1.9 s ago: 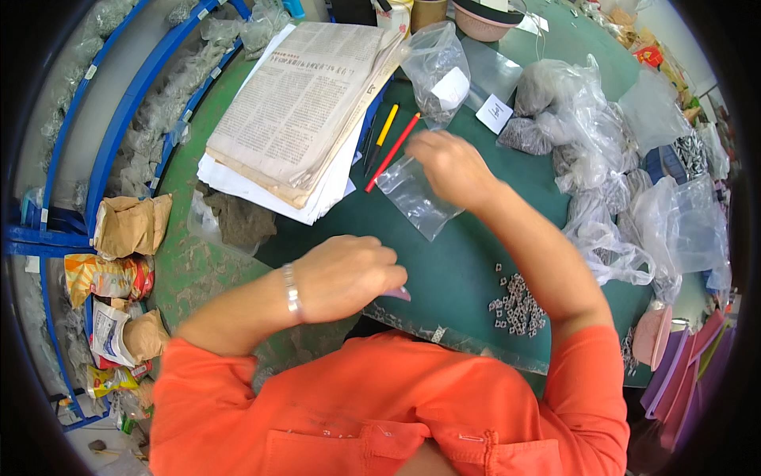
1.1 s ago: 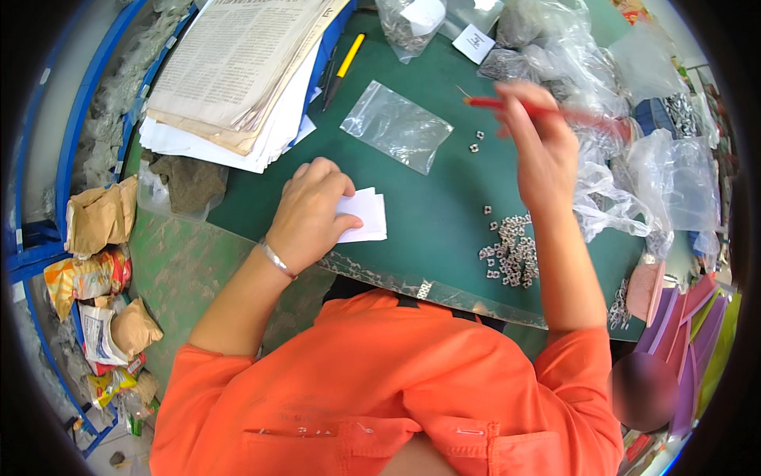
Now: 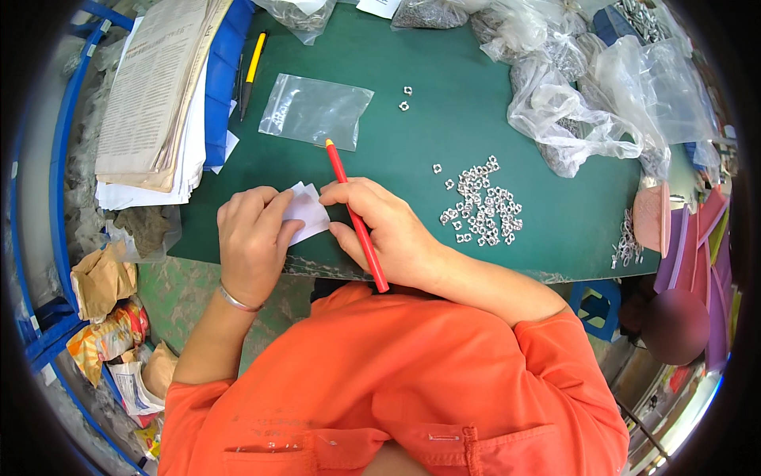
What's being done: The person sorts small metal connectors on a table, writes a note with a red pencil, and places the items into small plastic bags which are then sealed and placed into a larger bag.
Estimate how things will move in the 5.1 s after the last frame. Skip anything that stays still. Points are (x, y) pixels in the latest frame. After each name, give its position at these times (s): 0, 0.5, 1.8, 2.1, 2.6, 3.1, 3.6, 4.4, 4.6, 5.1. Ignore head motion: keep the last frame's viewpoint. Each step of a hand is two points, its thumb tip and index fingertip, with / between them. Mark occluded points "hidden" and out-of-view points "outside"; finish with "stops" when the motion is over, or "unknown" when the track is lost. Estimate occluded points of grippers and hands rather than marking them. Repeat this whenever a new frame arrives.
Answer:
red pencil: (357, 217) (354, 218) (430, 229) (425, 231) (422, 234) (428, 231) (424, 229) (348, 182) (275, 136) (247, 133)
stack of white paper slips: (303, 213) (304, 213) (288, 213) (288, 213) (288, 213) (288, 213) (288, 213) (288, 213) (286, 210) (256, 181)
left hand: (293, 225)/(288, 194) (292, 226)/(287, 200) (362, 254)/(366, 230) stops
right hand: (338, 228)/(327, 200) (335, 227)/(323, 199) (389, 209)/(406, 215) (387, 208)/(403, 217) (387, 211)/(403, 221) (393, 206)/(409, 215) (389, 205)/(407, 215) (359, 160)/(340, 134) (303, 127)/(282, 99) (411, 130)/(401, 117)

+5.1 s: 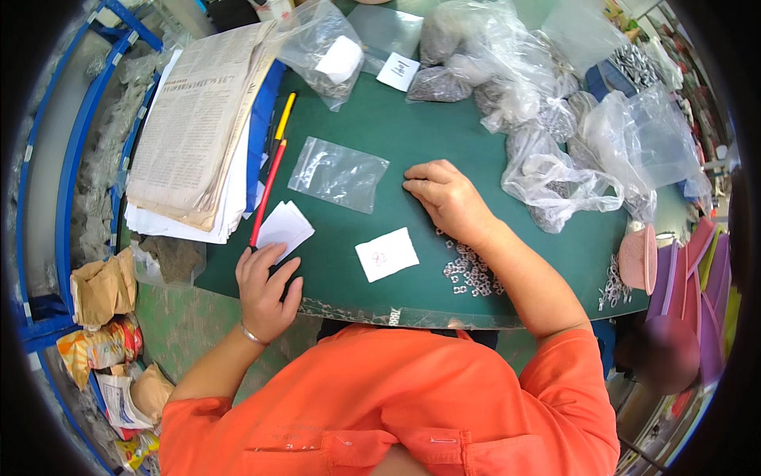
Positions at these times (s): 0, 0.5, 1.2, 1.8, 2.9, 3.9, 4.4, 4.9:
white paper note: (386, 255) (390, 248) (394, 240) stops
small clear zip bag: (338, 174) (338, 174) (342, 173) (419, 198) (439, 206) (437, 214) (440, 222) (440, 213)
bunch of small metal connectors: (471, 269) (477, 261) (435, 219) (470, 228) (477, 213) (464, 216) (466, 217) (473, 217)
left hand: (299, 283)/(298, 264) (387, 293)/(404, 273) (322, 188)/(321, 156) (396, 169)/(402, 158) (445, 192)/(441, 204) (447, 201)/(437, 214) (448, 199)/(435, 214) (432, 207)/(424, 218)
right hand: (417, 194)/(410, 182) (469, 306)/(482, 232) (422, 235)/(422, 224) (442, 192)/(447, 197) (440, 214)/(447, 215) (433, 223)/(441, 216) (444, 218)/(441, 217) (455, 198)/(457, 202)

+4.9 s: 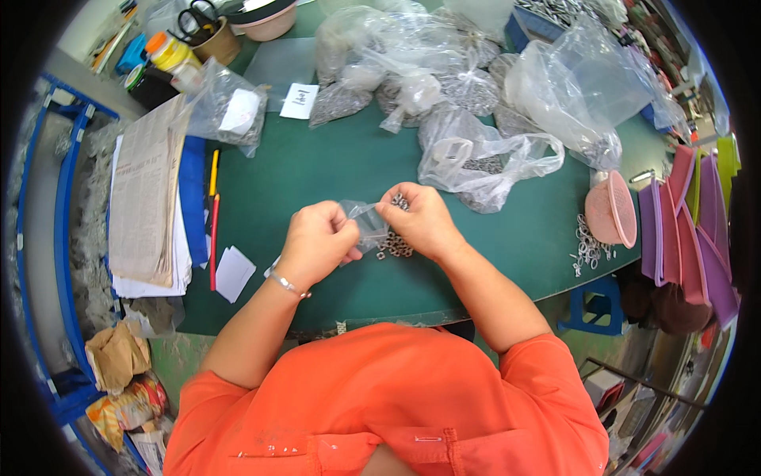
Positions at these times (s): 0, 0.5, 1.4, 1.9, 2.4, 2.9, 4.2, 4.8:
small clear zip bag: (363, 225) (373, 223) (339, 209) (326, 205) (378, 182) (381, 189) (340, 184) (332, 185)
bunch of small metal connectors: (398, 220) (386, 194) (396, 243) (406, 218) (416, 194) (396, 195) (342, 210) hidden
left hand: (353, 221)/(347, 233) (361, 203)/(353, 198) (318, 196)/(314, 178) (309, 189)/(308, 172) (374, 188)/(363, 201) (385, 175)/(383, 198) (324, 175)/(331, 191) (319, 180)/(324, 194)
right hand: (376, 206)/(383, 208) (383, 138)/(382, 160) (405, 211)/(404, 185) (364, 246)/(369, 239) (414, 154)/(418, 167) (380, 157)/(378, 181) (384, 138)/(375, 133) (338, 165)/(336, 158)

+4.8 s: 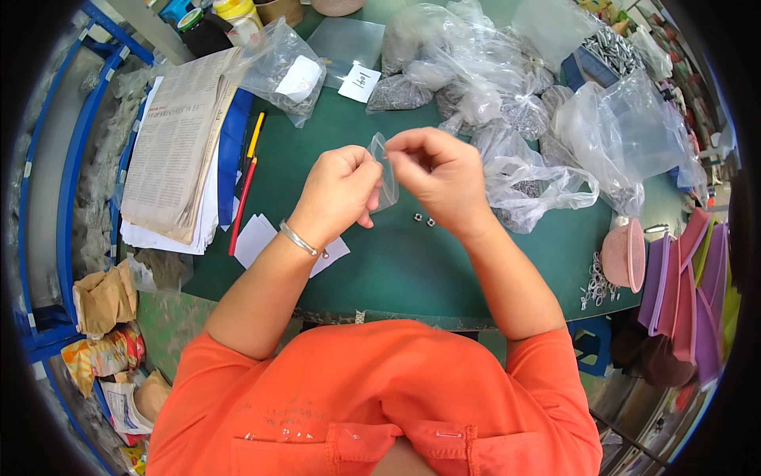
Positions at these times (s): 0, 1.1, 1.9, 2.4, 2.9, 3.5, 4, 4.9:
white paper note: (329, 255) (329, 255) (329, 255) (329, 255) (312, 255) (357, 227) (376, 211) (431, 197)
small clear zip bag: (383, 174) (410, 191) (409, 191) (398, 182) (329, 166) (351, 147) (351, 147) (358, 157)
bunch of small metal connectors: hidden hidden hidden hidden (337, 183) (344, 160) (344, 160) (350, 168)
left hand: (374, 166)/(376, 182) (401, 185)/(399, 205) (398, 188)/(399, 202) (385, 176)/(386, 192) (313, 160)/(319, 173) (369, 213)/(368, 203) (376, 214)/(376, 196) (365, 129)/(378, 108)
right hand: (396, 156)/(394, 148) (457, 212)/(451, 205) (448, 221)/(445, 214) (425, 172)/(424, 164) (335, 247)/(327, 232) (382, 214)/(388, 184) (390, 218)/(390, 195) (446, 200)/(437, 182)

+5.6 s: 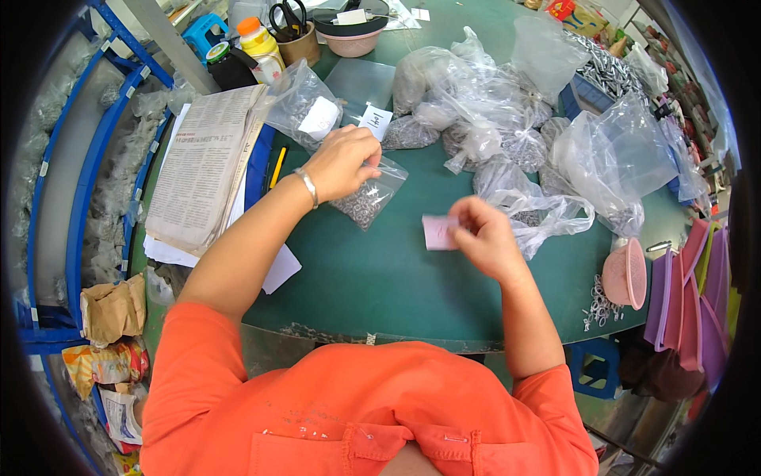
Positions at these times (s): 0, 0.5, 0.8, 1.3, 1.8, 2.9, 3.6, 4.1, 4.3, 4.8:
white paper note: (441, 232) (399, 150) (440, 156) (440, 166) (433, 160) (413, 184) (408, 185) hidden hidden hidden
small clear zip bag: (370, 192) (394, 190) (400, 195) (399, 197) (388, 192) (407, 198) (406, 196) stops
bunch of small metal connectors: (361, 203) (383, 204) (382, 210) (383, 208) (382, 202) (404, 205) (400, 206) (399, 210) (397, 210) (392, 209)
left hand: (371, 175)/(367, 165) (380, 183)/(379, 177) (406, 177)/(422, 165) (403, 185)/(418, 172) (395, 170)/(397, 164) (409, 190)/(408, 183) (400, 191)/(398, 185) (399, 189)/(396, 184) (397, 186)/(392, 180) (391, 181)/(385, 172)
right hand: (454, 229)/(453, 218) (420, 159)/(427, 152) (455, 164)/(461, 162) (451, 172)/(452, 165) (444, 166)/(446, 161) (426, 179)/(423, 181) (415, 183)/(418, 178) (408, 184)/(411, 174) stops

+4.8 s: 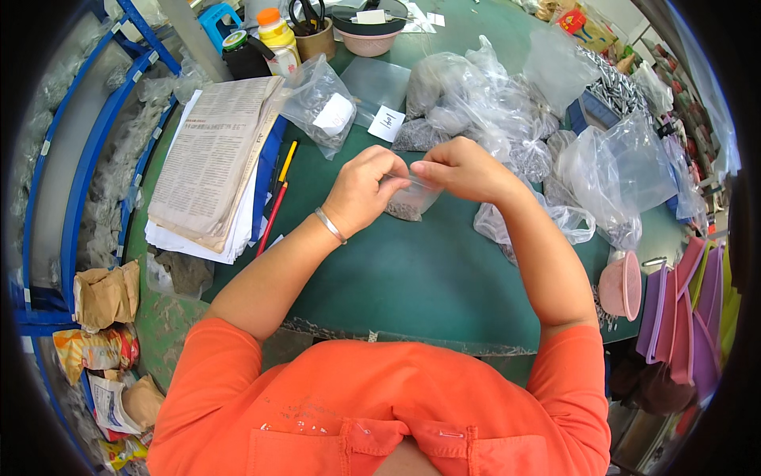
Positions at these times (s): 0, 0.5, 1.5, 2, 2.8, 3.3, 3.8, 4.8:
small clear zip bag: (411, 199) (406, 202) (408, 212) (352, 123) (291, 62) (290, 89) (334, 89) (334, 89)
bunch of small metal connectors: (403, 209) (398, 208) (369, 165) (352, 143) (295, 80) hidden hidden hidden
larger clear bag with white label: (321, 107) (321, 107) (321, 107) (321, 107) (317, 113) (314, 105) (341, 103) (341, 103)
knotted bag of metal parts: (529, 159) (529, 159) (529, 159) (529, 159) (529, 159) (529, 159) (523, 156) (446, 258)
left hand: (404, 182)/(399, 173) (398, 192)/(391, 188) (402, 205)/(396, 204) (345, 118)/(340, 117) (278, 49)/(277, 57) (296, 59)/(275, 80) (361, 144)/(358, 105) (419, 271)/(419, 216)
right hand: (419, 185)/(427, 179) (429, 194)/(436, 188) (417, 206)/(421, 204) (419, 150)/(418, 144) (321, 98)/(315, 84) (330, 95)/(326, 83) (529, 141)/(536, 135) (463, 235)/(464, 233)

